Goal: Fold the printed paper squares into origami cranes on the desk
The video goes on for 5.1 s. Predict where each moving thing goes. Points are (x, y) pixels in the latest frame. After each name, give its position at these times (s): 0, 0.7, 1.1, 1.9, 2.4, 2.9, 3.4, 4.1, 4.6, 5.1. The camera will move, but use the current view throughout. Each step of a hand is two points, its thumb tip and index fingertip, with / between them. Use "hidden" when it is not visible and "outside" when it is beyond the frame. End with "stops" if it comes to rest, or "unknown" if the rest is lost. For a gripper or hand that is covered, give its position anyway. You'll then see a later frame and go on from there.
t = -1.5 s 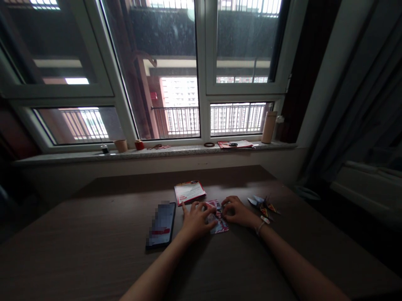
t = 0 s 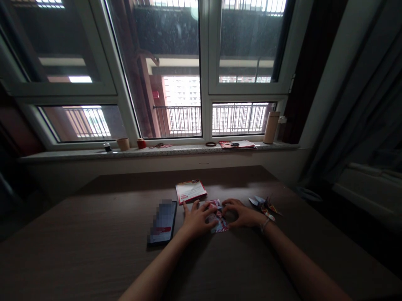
right hand: (229, 230)/(222, 217) (223, 213)/(222, 213) (225, 217)/(222, 214) (228, 227)/(221, 215) (230, 233)/(221, 214) (225, 217)/(223, 212) (224, 211)/(221, 209) (222, 208)/(219, 205) (222, 203)/(220, 200) (221, 207)/(217, 202)

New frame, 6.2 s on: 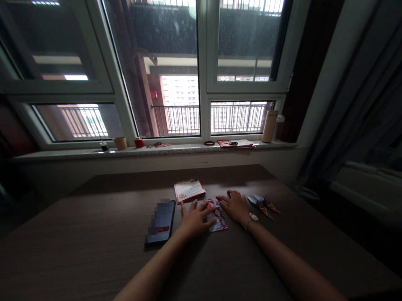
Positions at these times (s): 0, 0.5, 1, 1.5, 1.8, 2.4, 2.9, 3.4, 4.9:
colorful printed origami paper: (217, 215) (215, 214) (213, 209) stops
right hand: (220, 202)/(218, 196) (222, 206)/(219, 203) (222, 212)/(224, 211) (221, 215)/(218, 211) (220, 212)/(218, 211) (216, 208)/(220, 206) (221, 206)/(219, 207) (219, 204)/(219, 206) (219, 201)/(220, 205)

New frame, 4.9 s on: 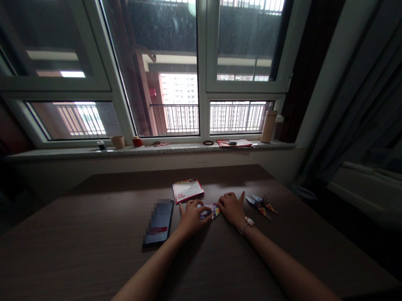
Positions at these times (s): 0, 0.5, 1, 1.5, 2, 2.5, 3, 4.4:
right hand: (218, 201)/(218, 205) (217, 202)/(219, 205) (218, 200)/(219, 206) (218, 200)/(219, 206) (217, 200)/(219, 205) (218, 200)/(219, 205) (218, 201)/(219, 202) (217, 211)/(219, 205)

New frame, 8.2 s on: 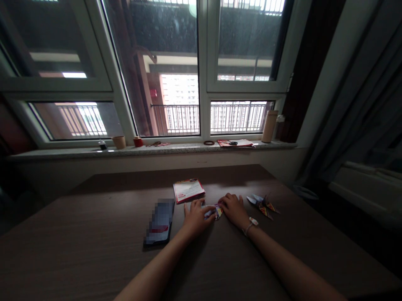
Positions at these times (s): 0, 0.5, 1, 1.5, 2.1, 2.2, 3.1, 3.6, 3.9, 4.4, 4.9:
right hand: (221, 204)/(219, 203) (221, 209)/(217, 206) (221, 206)/(220, 203) (222, 202)/(221, 200) (223, 199)/(223, 200) (223, 199)/(223, 200) (217, 206)/(221, 201) (215, 212)/(221, 200) (215, 213)/(220, 200) (220, 211)/(217, 208) (220, 203)/(221, 203)

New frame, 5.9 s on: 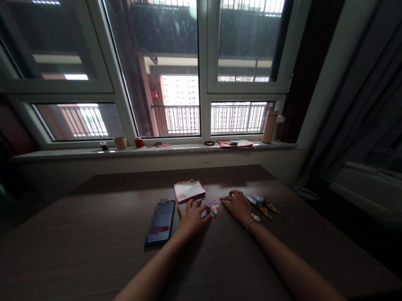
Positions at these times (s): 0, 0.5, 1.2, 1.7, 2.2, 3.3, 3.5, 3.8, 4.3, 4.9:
left hand: (212, 215)/(210, 209) (212, 215)/(210, 209) (212, 215)/(210, 209) (211, 215)/(210, 208) (211, 215)/(211, 208) (212, 217)/(211, 209) (213, 220)/(211, 209) (212, 217)/(211, 211) (212, 213)/(210, 211) (203, 205)/(204, 194)
right hand: (223, 200)/(222, 199) (218, 204)/(221, 200) (215, 214)/(220, 199) (215, 216)/(221, 198) (219, 211)/(218, 211) (225, 201)/(224, 200) (225, 203)/(223, 200) (223, 206)/(222, 201) (221, 207)/(221, 199) (223, 201)/(222, 203)

